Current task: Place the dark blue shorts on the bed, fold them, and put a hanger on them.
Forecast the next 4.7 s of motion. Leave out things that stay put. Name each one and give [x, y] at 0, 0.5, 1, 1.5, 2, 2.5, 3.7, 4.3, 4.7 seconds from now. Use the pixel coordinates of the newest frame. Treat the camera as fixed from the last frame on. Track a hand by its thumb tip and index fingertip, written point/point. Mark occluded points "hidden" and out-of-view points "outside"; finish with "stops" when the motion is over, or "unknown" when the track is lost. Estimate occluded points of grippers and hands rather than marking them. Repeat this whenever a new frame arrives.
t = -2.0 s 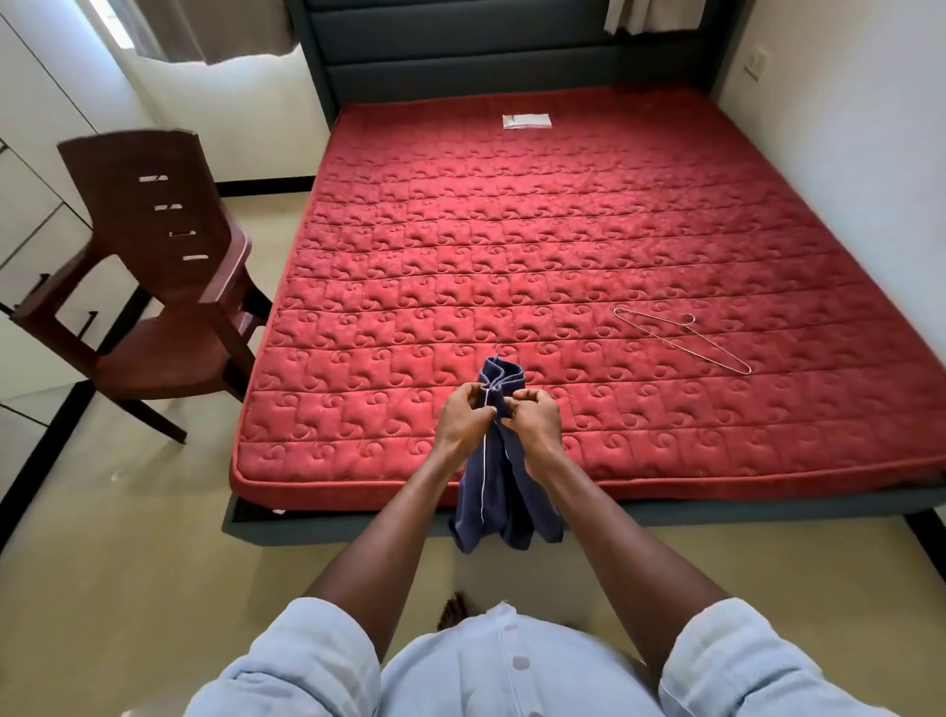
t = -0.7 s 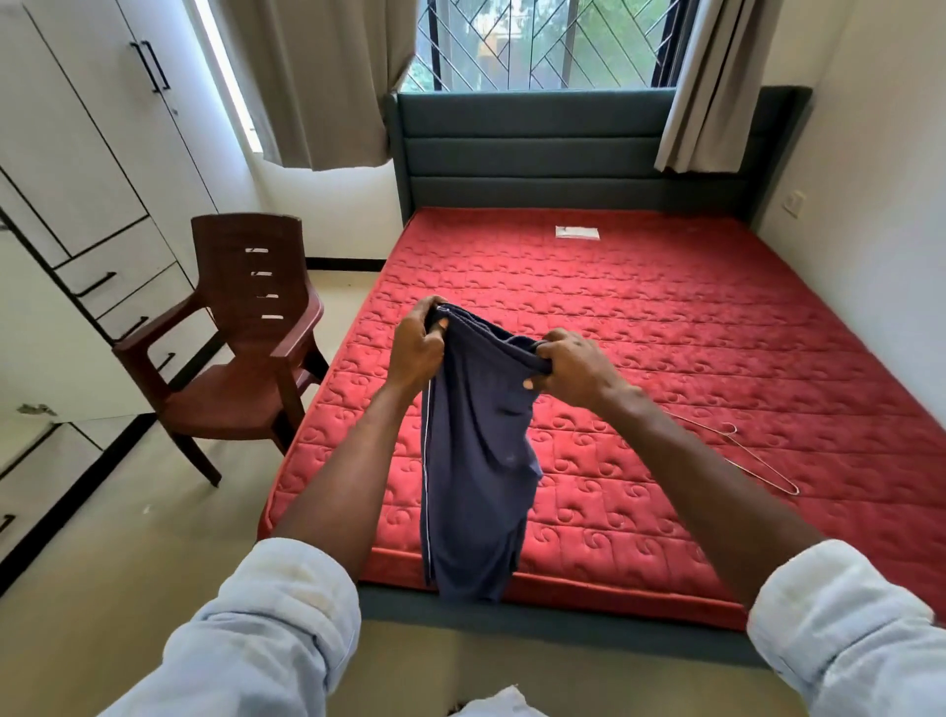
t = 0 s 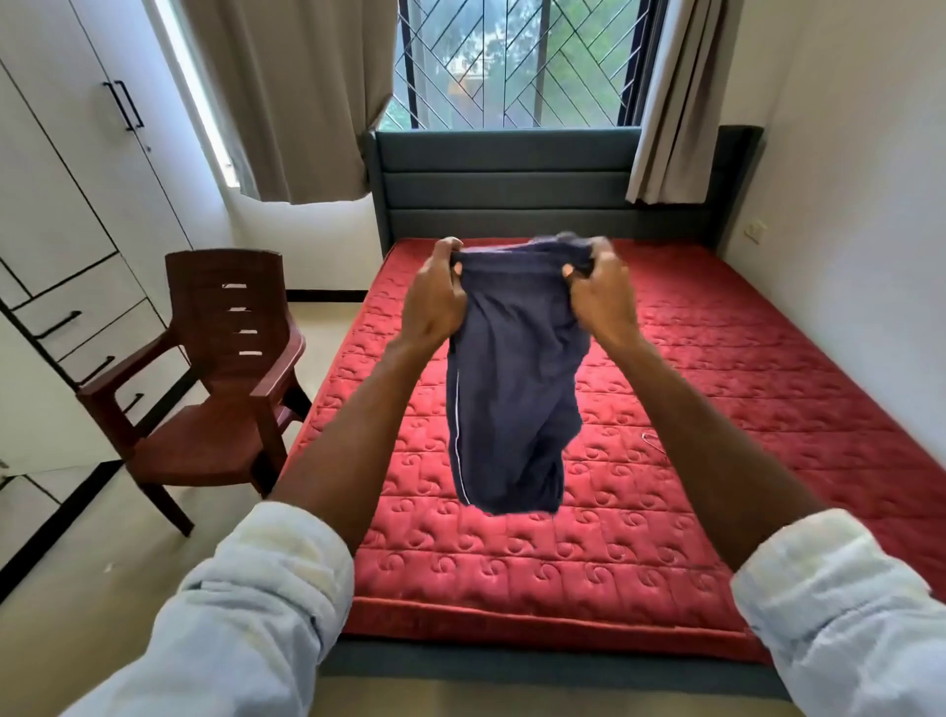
dark blue shorts: [513, 377] [500, 358] [587, 372] [670, 363] [497, 467] [493, 492] [489, 510] [500, 505] [505, 502]
left hand: [450, 264]/[456, 242] [457, 272]/[475, 273] [550, 282]/[539, 244] [591, 315]/[592, 304] [425, 479]/[418, 474] [373, 531]/[368, 527] [515, 506]/[514, 488] [567, 498]/[570, 495] [567, 499]/[571, 493]
right hand: [576, 272]/[573, 256] [570, 269]/[565, 254] [644, 286]/[648, 277] [667, 269]/[654, 252] [454, 426]/[451, 424] [393, 489]/[390, 477] [567, 522]/[568, 516] [617, 495]/[619, 492] [618, 492]/[613, 479]

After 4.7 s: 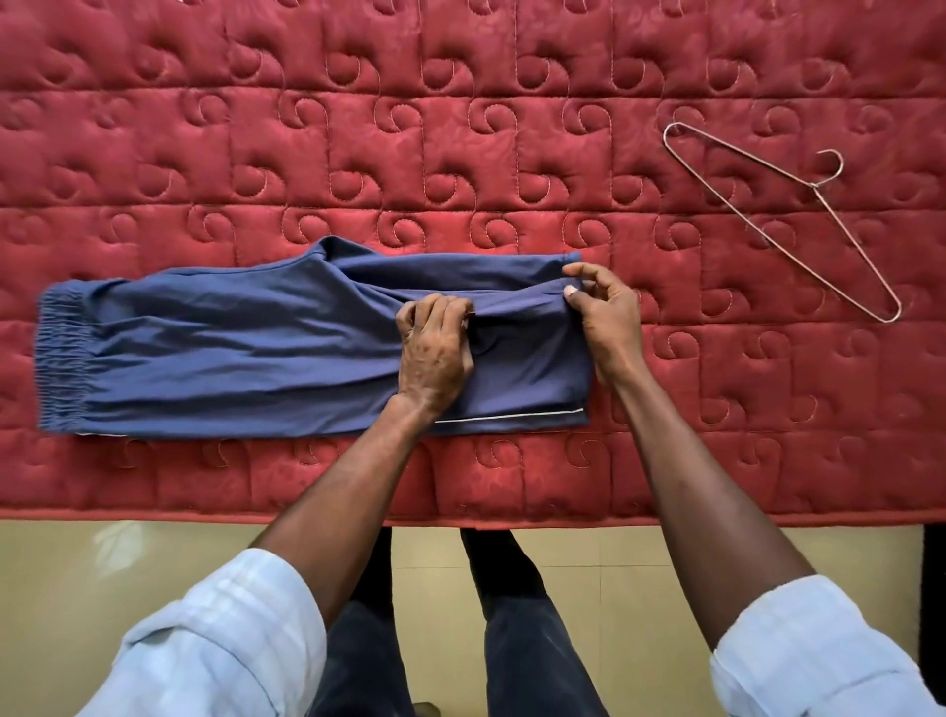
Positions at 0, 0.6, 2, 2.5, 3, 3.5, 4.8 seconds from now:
thin wire hanger: [786, 217] [786, 217] [786, 217] [786, 217] [786, 217] [786, 217] [664, 281]
left hand: [455, 323]/[466, 307] [426, 274]/[439, 258] [502, 374]/[503, 322] [313, 262]/[320, 242] [302, 254]/[291, 223] [348, 316]/[317, 264] [636, 324]/[631, 267]
right hand: [568, 299]/[564, 273] [593, 255]/[592, 252] [555, 354]/[539, 317] [370, 273]/[368, 268] [399, 258]/[407, 237] [473, 321]/[503, 281] [704, 360]/[720, 342]

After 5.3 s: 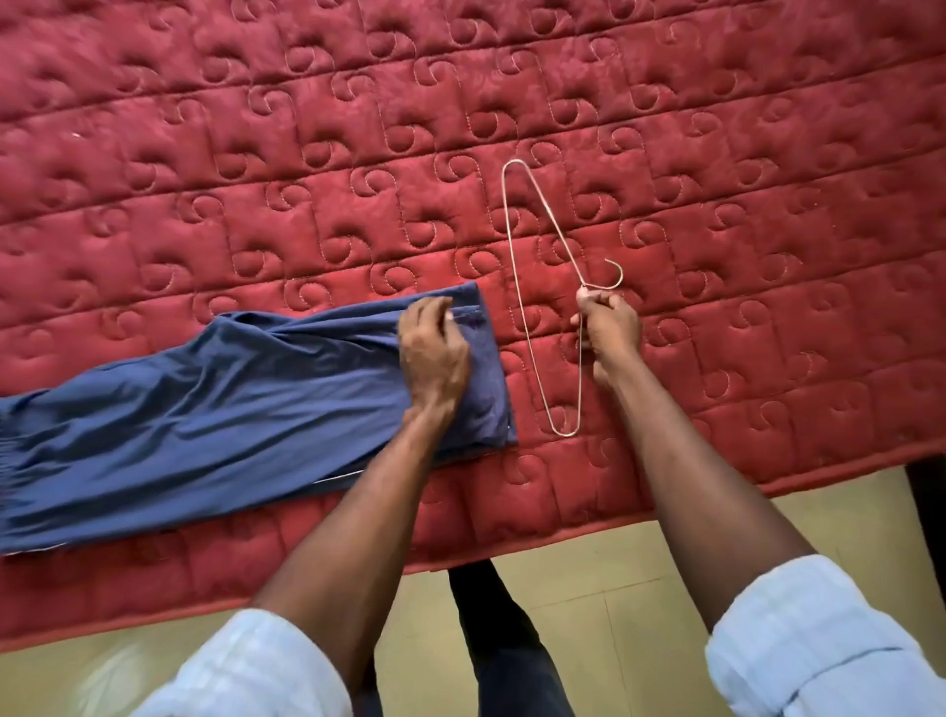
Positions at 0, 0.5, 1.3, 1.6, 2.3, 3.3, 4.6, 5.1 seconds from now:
dark blue shorts: [244, 417] [244, 417] [238, 419] [241, 417] [144, 441] [98, 459] [124, 448] [99, 457]
thin wire hanger: [550, 296] [480, 361] [482, 351] [481, 368] [343, 389] [259, 427] [214, 448] [214, 448]
left hand: [445, 318]/[449, 306] [379, 386]/[383, 374] [497, 371]/[459, 348] [490, 374]/[464, 357] [190, 432]/[214, 366] [31, 455]/[43, 408] outside [4, 393]/[17, 369]
right hand: [579, 294]/[579, 301] [499, 362]/[494, 361] [503, 358]/[528, 373] [513, 370]/[533, 369] [352, 391]/[358, 385] [259, 432]/[269, 418] [106, 343]/[124, 335] [127, 401]/[125, 394]

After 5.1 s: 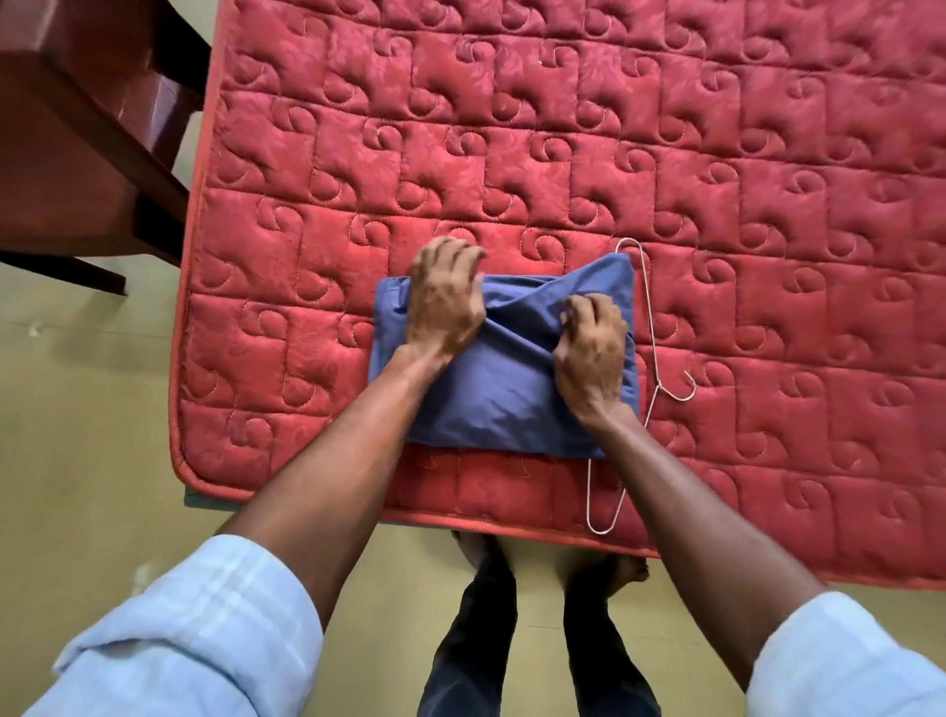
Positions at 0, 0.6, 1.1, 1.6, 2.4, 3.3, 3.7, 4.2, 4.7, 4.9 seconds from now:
dark blue shorts: [506, 362] [510, 359] [515, 359] [513, 356] [497, 354] [497, 354] [497, 354] [497, 354] [525, 346] [587, 332]
thin wire hanger: [636, 387] [640, 377] [637, 387] [645, 389] [640, 390] [638, 391] [653, 388] [667, 380] [728, 342] [849, 248]
left hand: [471, 277]/[475, 258] [543, 250]/[540, 252] [600, 237]/[586, 235] [603, 233]/[600, 221] [431, 318]/[391, 281] [589, 373]/[569, 335] [593, 372]/[570, 333] [587, 371]/[570, 330] [591, 357]/[557, 315] [619, 347]/[557, 307]
right hand: [570, 319]/[567, 312] [646, 333]/[647, 331] [649, 373]/[647, 372] [623, 438]/[633, 411] [545, 320]/[579, 287] [646, 387]/[647, 415] [655, 384]/[654, 391] [694, 370]/[688, 374] [758, 309]/[750, 325] [857, 198]/[871, 249]

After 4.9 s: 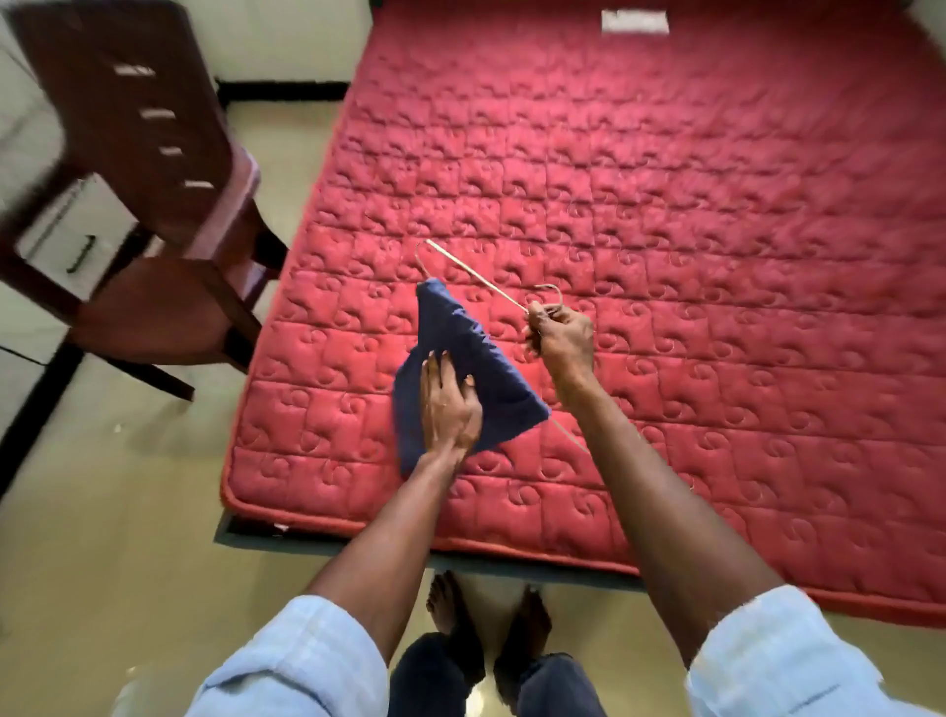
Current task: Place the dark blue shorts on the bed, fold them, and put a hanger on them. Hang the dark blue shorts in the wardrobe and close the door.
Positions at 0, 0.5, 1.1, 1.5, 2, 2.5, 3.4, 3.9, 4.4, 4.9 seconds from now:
dark blue shorts: [458, 377] [415, 405] outside outside outside hidden hidden hidden hidden hidden
thin wire hanger: [506, 322] [356, 254] outside outside hidden hidden hidden hidden hidden hidden
left hand: [466, 380]/[446, 367] [268, 291]/[250, 239] outside outside unknown
right hand: [532, 308]/[529, 325] [316, 229]/[336, 252] outside outside unknown

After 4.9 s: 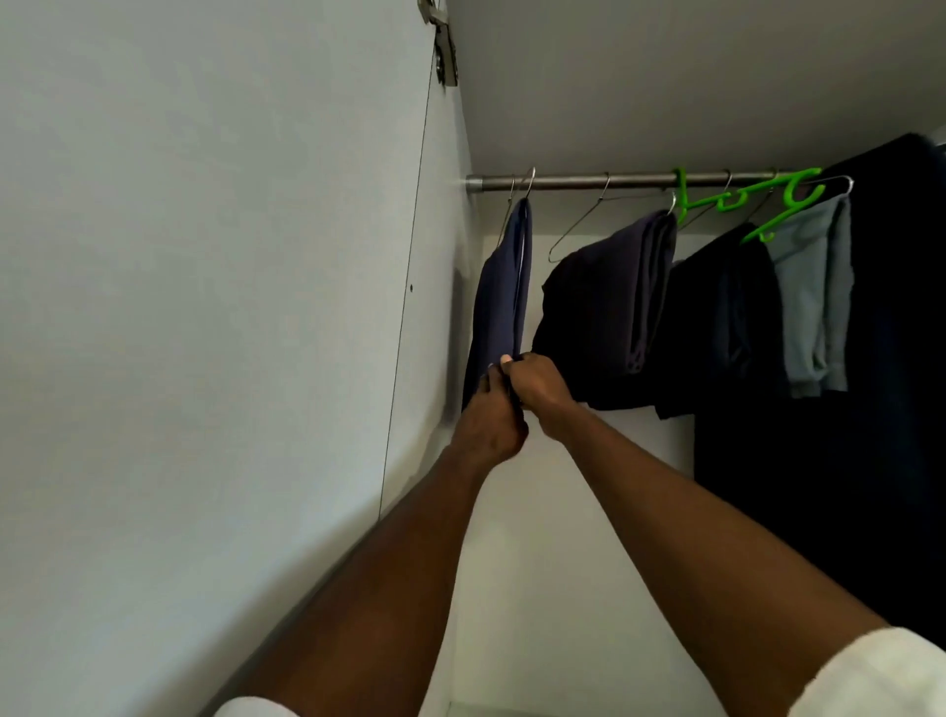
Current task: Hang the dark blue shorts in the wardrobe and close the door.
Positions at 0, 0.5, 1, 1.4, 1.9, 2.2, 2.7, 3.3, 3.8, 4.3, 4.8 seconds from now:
white wardrobe door with black handle: [207, 340] [207, 340] [207, 340] [207, 340] [207, 340] outside outside outside outside outside outside
left hand: [520, 419]/[494, 365] [501, 620]/[488, 521] unknown
right hand: [505, 358]/[505, 365] [563, 556]/[537, 551] unknown

